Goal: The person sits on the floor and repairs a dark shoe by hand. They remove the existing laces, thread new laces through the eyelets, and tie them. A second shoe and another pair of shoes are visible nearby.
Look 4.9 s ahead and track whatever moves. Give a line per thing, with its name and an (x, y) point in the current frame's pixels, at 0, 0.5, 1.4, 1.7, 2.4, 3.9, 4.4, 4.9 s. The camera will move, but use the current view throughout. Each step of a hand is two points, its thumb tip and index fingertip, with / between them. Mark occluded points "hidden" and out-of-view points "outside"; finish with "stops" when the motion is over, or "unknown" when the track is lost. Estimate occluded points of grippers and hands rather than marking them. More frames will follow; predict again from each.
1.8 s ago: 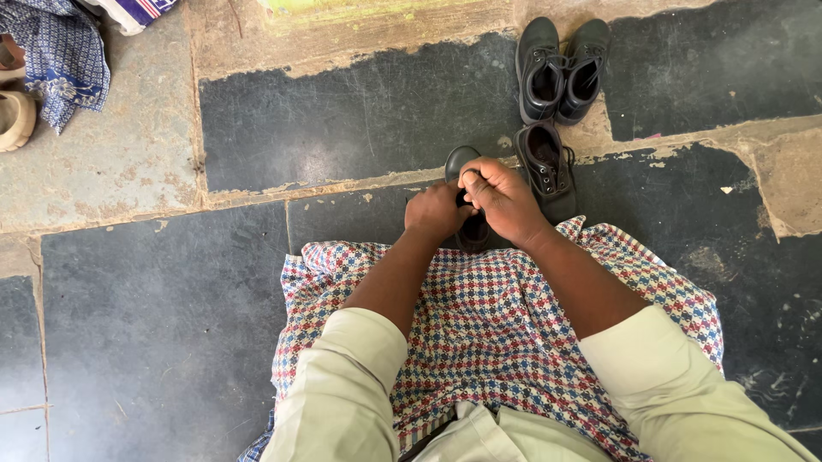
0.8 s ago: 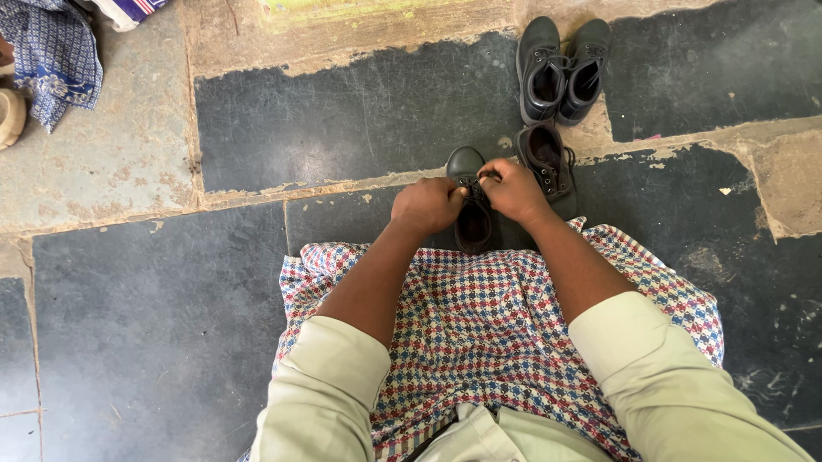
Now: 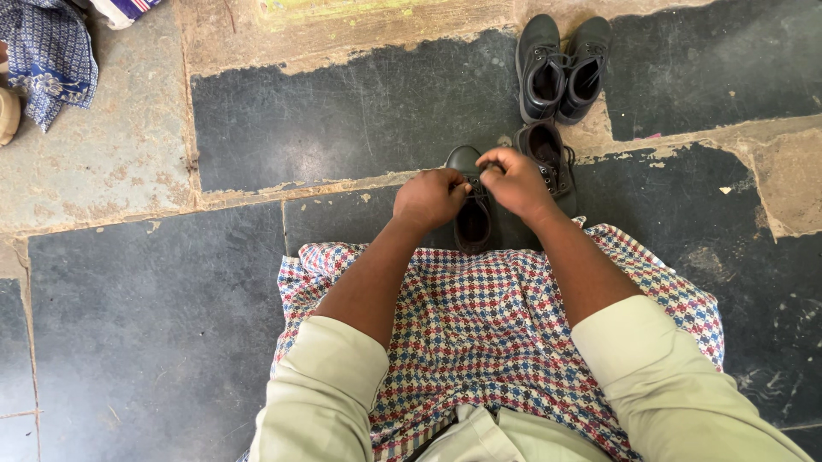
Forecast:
left hand: (468, 189)/(460, 188) (454, 181)/(452, 177) (465, 172)/(464, 169) (467, 193)/(475, 185) (478, 167)/(481, 158) (452, 206)/(446, 174) (466, 206)/(451, 208) (471, 193)/(464, 188)
right hand: (482, 173)/(476, 163) (479, 189)/(482, 182) (480, 196)/(483, 188) (478, 204)/(483, 199) (478, 204)/(483, 199) (505, 197)/(505, 195) (496, 199)/(497, 200) (480, 192)/(482, 191)

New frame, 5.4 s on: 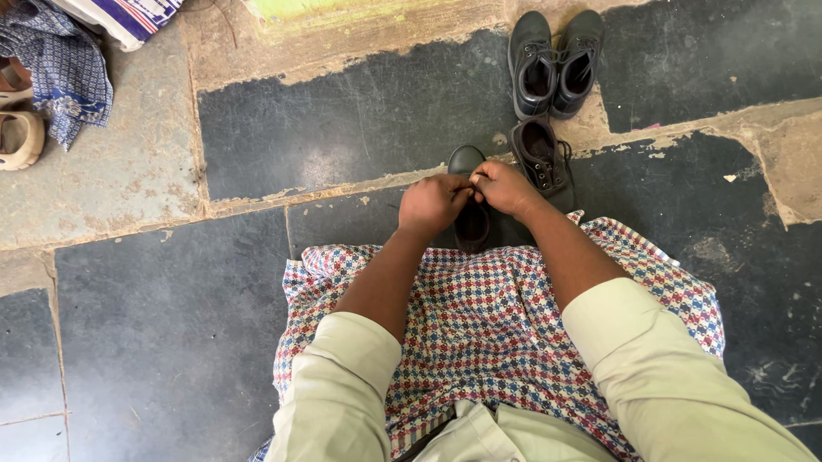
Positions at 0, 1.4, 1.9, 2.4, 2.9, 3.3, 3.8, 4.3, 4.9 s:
black lace-up shoe: (470, 200) (469, 199) (472, 196) (470, 193) (456, 185) (454, 190) stops
left hand: (468, 193)/(467, 190) (472, 189)/(467, 195) (464, 182)/(460, 189) (426, 192)/(419, 194) (412, 195)/(407, 191) (442, 193)/(435, 170) (441, 194)/(437, 192) (437, 196)/(434, 193) (449, 182)/(452, 189)
right hand: (474, 179)/(471, 186) (479, 195)/(486, 187) (521, 153)/(520, 146) (529, 171)/(529, 168) (521, 164)/(520, 160) (478, 179)/(474, 169) (471, 190)/(476, 189) (474, 187)/(479, 189) (459, 202)/(468, 204)

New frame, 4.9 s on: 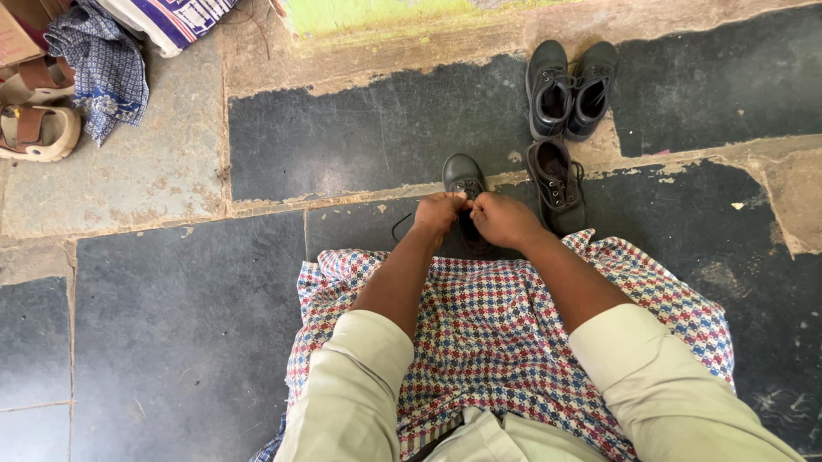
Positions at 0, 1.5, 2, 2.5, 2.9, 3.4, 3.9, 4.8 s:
left hand: (464, 195)/(467, 202) (472, 199)/(470, 204) (473, 203)/(469, 207) (468, 202)/(465, 205) (468, 204)/(465, 206) (457, 206)/(449, 207) (448, 206)/(443, 207) (489, 206)/(489, 206)
right hand: (474, 214)/(483, 216) (476, 196)/(467, 187) (474, 205)/(474, 196) (479, 204)/(477, 201) (468, 212)/(478, 209) (512, 203)/(509, 203) (514, 203)/(512, 205) (499, 200)/(491, 177)

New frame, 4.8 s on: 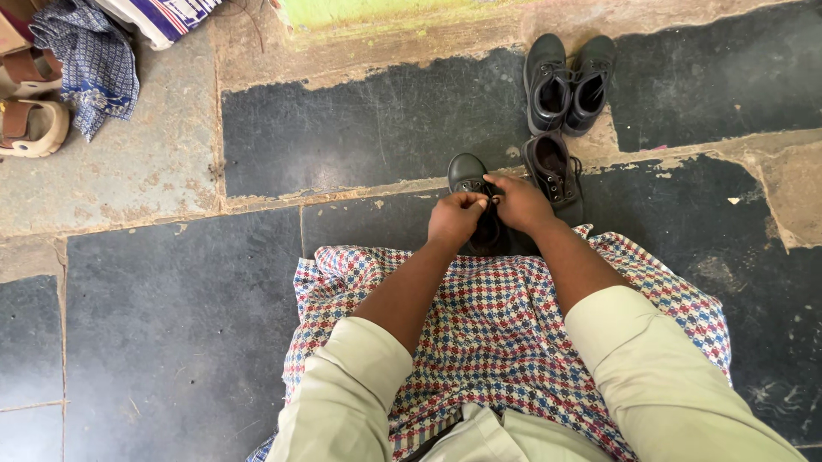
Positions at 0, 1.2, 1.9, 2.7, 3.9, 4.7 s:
black lace-up shoe: (475, 203) (469, 197) (460, 187) (460, 191) (393, 138) (398, 143)
black shoe with loose lace: (555, 181) (555, 181) (555, 181) (555, 181) (555, 181) (529, 186)
left hand: (483, 203)/(483, 202) (466, 224)/(442, 208) (459, 216)/(435, 192) (458, 216)/(439, 211) (387, 162)/(374, 151) (454, 201)/(442, 187)
right hand: (493, 197)/(485, 174) (482, 215)/(498, 193) (470, 227)/(486, 186) (467, 220)/(489, 197) (442, 234)/(438, 190) (513, 181)/(524, 166)

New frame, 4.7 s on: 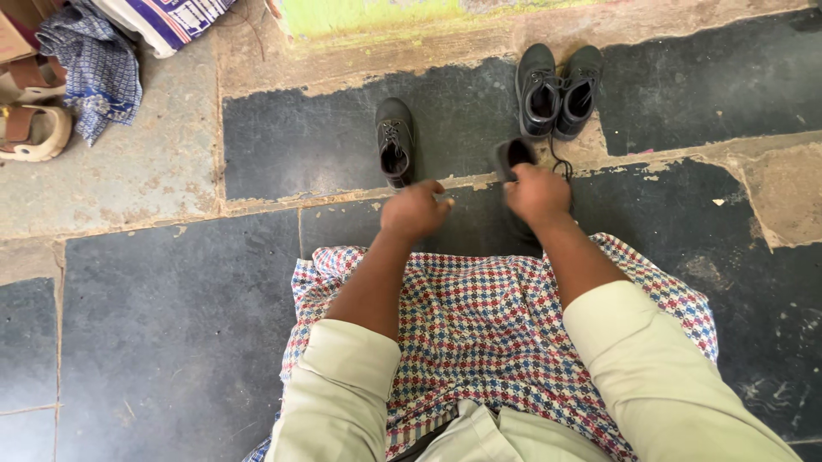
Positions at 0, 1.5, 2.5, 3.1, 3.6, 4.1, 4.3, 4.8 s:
black shoe with loose lace: (523, 190) (463, 203) (464, 210) (460, 203) stops
left hand: (450, 204)/(438, 191) (482, 198)/(443, 137) (494, 191)/(483, 171) (471, 216)/(459, 193) (351, 251)/(335, 256) (344, 241)/(322, 252) (348, 247)/(325, 259) (434, 229)/(425, 203)
right hand: (508, 186)/(518, 171) (538, 146)/(539, 146) (496, 198)/(488, 158) (489, 205)/(483, 195) (498, 197)/(492, 188) (481, 208)/(481, 203) (475, 210)/(475, 205) (474, 211)/(473, 198)

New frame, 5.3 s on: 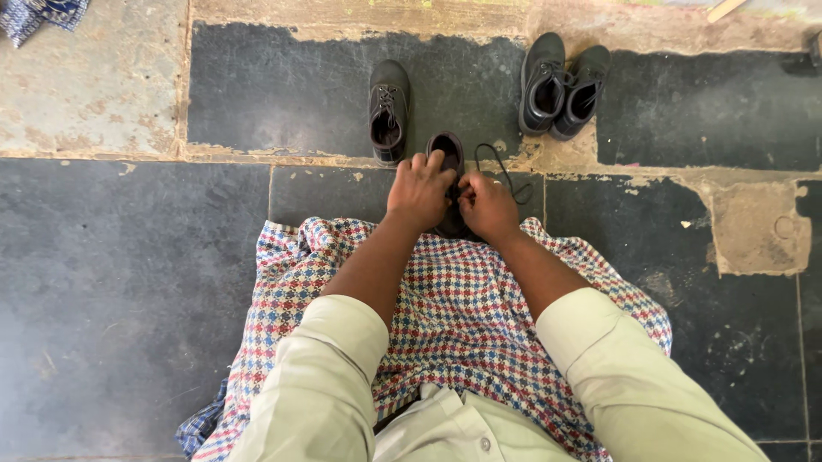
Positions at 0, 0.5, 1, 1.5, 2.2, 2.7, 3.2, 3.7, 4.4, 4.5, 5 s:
left hand: (446, 203)/(447, 180) (450, 202)/(451, 194) (449, 204)/(451, 194) (451, 194)/(445, 188) (460, 180)/(447, 182) (452, 178)/(451, 160) (439, 195)/(445, 184) (442, 204)/(444, 197) (445, 199)/(447, 197) (446, 195)/(448, 194) (449, 190)/(448, 191)
right hand: (461, 200)/(464, 185) (461, 201)/(467, 186) (459, 203)/(466, 185) (461, 208)/(470, 185) (462, 181)/(461, 169) (472, 171)/(471, 166) (454, 184)/(457, 179) (460, 200)/(456, 196) (465, 204)/(460, 203) (466, 202)/(460, 202) (467, 191)/(463, 189)

